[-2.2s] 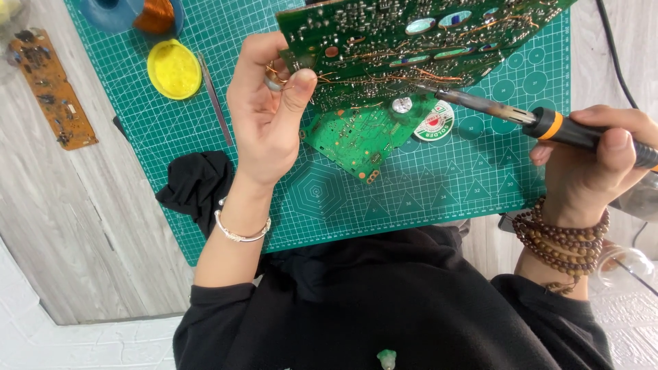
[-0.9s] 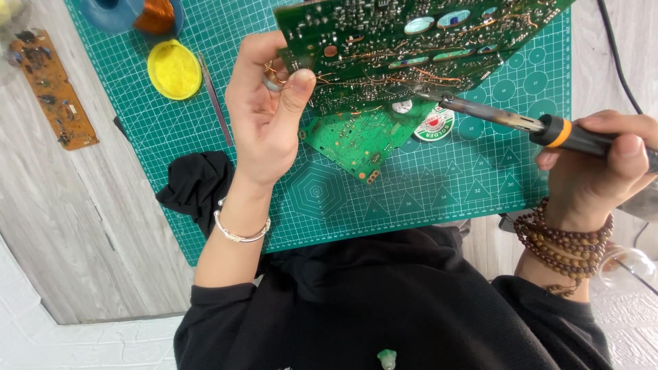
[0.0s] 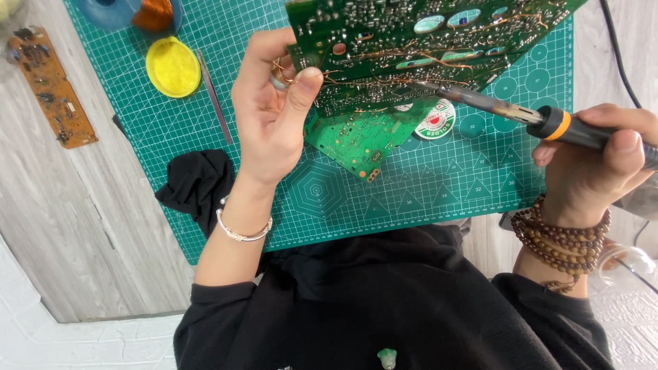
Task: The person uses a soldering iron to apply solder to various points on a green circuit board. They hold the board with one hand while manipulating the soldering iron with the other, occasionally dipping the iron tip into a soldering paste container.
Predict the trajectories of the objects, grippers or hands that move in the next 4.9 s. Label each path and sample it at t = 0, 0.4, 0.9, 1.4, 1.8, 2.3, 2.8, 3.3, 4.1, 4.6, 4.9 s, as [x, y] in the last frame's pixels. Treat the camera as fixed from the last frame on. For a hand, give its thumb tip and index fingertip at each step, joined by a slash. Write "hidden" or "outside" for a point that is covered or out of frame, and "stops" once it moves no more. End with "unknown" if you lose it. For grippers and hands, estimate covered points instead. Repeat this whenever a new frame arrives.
large green circuit board with copper wires: [419, 49] [426, 53] [447, 65] [458, 82] [457, 81] [454, 67] [454, 62] [462, 61] [471, 74] [472, 67] [470, 62]
left hand: [311, 72]/[313, 41] [315, 77]/[313, 51] [322, 87]/[322, 69] [328, 93]/[335, 84] [329, 90]/[337, 79] [327, 89]/[331, 77] [328, 86]/[330, 72] [335, 86]/[335, 76] [341, 94]/[352, 79] [341, 93]/[354, 76] [342, 91]/[347, 78]

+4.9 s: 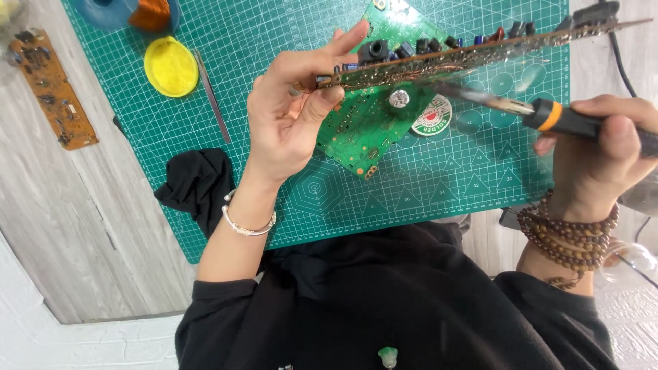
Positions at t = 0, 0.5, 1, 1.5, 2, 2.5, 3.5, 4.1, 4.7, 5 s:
large green circuit board with copper wires: [463, 57] [464, 53] [462, 56] [460, 57] [413, 37] [377, 35] [349, 30] [371, 16] [403, 30] [405, 36]
black and orange soldering iron: [544, 115] [545, 113] [554, 114] [541, 117] [524, 118] [524, 112] [520, 114] [541, 120] [549, 107] [549, 108]
left hand: [336, 87]/[341, 75] [336, 90]/[338, 74] [335, 92]/[337, 74] [334, 92]/[335, 77] [311, 80]/[306, 62] [292, 73]/[281, 56] [277, 67]/[266, 46] [283, 67]/[269, 40] [295, 71]/[290, 43] [296, 71]/[284, 42]
right hand: [618, 118]/[577, 112] [619, 117]/[579, 110] [629, 115]/[586, 110] [612, 116]/[574, 115] [580, 105]/[549, 108] [583, 95]/[544, 102] [578, 90]/[542, 105] [617, 113]/[568, 114] [633, 115]/[581, 99] [633, 116]/[581, 99]

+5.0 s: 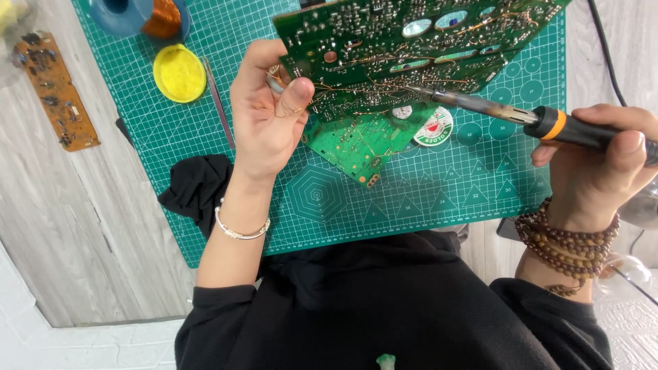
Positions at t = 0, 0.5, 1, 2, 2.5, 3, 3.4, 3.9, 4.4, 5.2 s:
large green circuit board with copper wires: [411, 51] [412, 55] [412, 57] [437, 64] [445, 74] stops
left hand: [305, 82]/[296, 54] [306, 88]/[299, 57] [306, 87]/[299, 59] [314, 95]/[311, 78] [322, 99]/[318, 79] stops

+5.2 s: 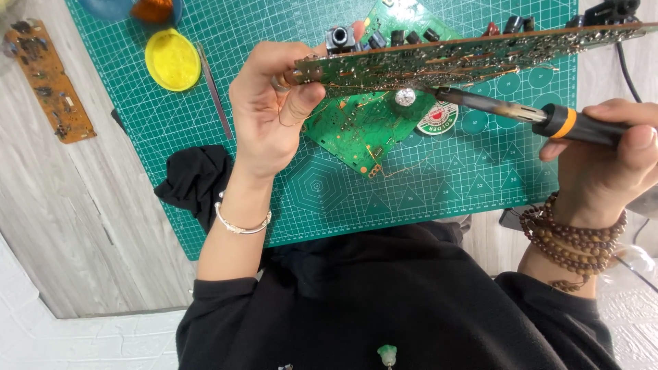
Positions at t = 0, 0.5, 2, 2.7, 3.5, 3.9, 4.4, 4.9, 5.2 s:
large green circuit board with copper wires: [447, 59] [446, 58] [398, 36] [390, 25] [386, 24] [369, 16] [322, 19] [333, 19] outside
black and orange soldering iron: [557, 120] [556, 122] [581, 141] [527, 135] [512, 129] [541, 124] [516, 145] [523, 146] [564, 148]
left hand: [315, 85]/[311, 67] [315, 87]/[310, 68] [292, 50]/[276, 21] [291, 43]/[274, 21] [294, 47]/[271, 19] [279, 40]/[264, 18] [233, 27]/outside [237, 29]/outside [249, 29]/[240, 9]
right hand: [641, 129]/[591, 113] [642, 133]/[589, 115] [657, 168]/[614, 138] [580, 172]/[553, 137] [565, 151]/[533, 133] [603, 131]/[563, 123] [556, 153]/[537, 139] [556, 162]/[546, 143] [621, 167]/[590, 150]

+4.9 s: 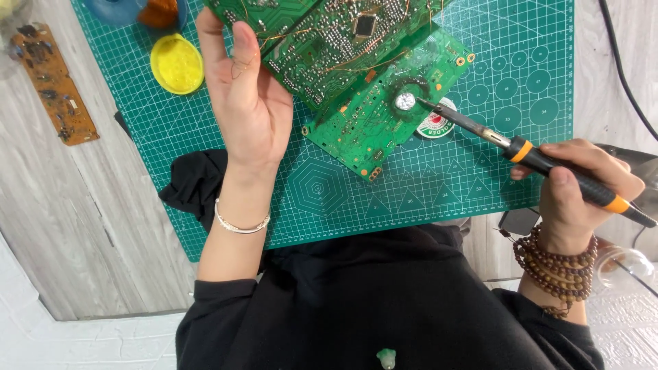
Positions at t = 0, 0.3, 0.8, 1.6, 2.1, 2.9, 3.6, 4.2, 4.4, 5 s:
large green circuit board with copper wires: [334, 26] [343, 4] [379, 23] [387, 29] [390, 31] [400, 37] [438, 41] [487, 50] [490, 52] [471, 50]
black and orange soldering iron: [520, 150] [559, 152] [522, 122] [520, 129] [522, 129] [536, 128] [544, 133] [546, 133] [548, 133] [574, 141]
left hand: [242, 35]/[226, 5] [253, 34]/[244, 16] [286, 47]/[273, 23] [291, 47]/[279, 19] [292, 49]/[276, 19] [300, 58]/[294, 27] [324, 75]/[324, 56] [353, 80]/[349, 67] [357, 80]/[353, 70] [347, 79]/[347, 67]
right hand: [552, 166]/[542, 147] [615, 171]/[585, 154] [576, 149]/[546, 119] [574, 153]/[542, 126] [574, 151]/[543, 126] [593, 145]/[559, 124] [609, 149]/[575, 126] [607, 151]/[574, 130] [609, 151]/[577, 129] [644, 159]/[603, 135]

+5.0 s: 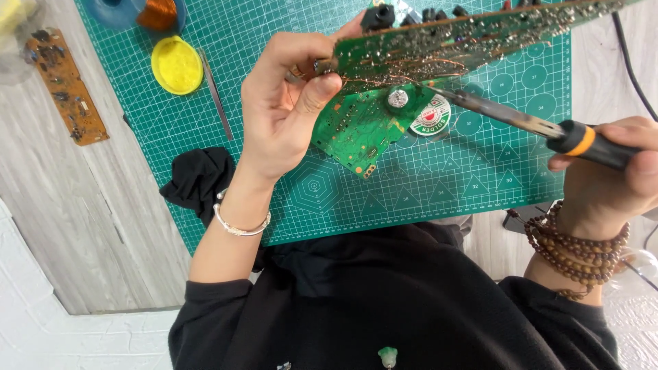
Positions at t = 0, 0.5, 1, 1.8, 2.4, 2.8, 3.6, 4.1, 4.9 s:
large green circuit board with copper wires: [452, 46] [406, 29] [405, 32] [411, 38] [421, 40] [416, 37] [416, 44] [418, 45] [428, 48]
black and orange soldering iron: [574, 139] [548, 135] [543, 130] [550, 136] [562, 138] [570, 136] [574, 135] [573, 134] [555, 136]
left hand: [333, 77]/[333, 65] [308, 57]/[311, 26] [302, 57]/[306, 26] [300, 59]/[304, 27] [307, 60]/[313, 30] [305, 58]/[309, 29] [301, 57]/[298, 18] [301, 60]/[301, 22] [304, 66]/[306, 33]
right hand: [645, 156]/[604, 132] [617, 157]/[581, 131] [604, 155]/[573, 130] [618, 161]/[581, 134] [634, 162]/[597, 137] [643, 162]/[603, 136] [649, 164]/[605, 133] [648, 162]/[604, 131] [627, 157]/[590, 133]

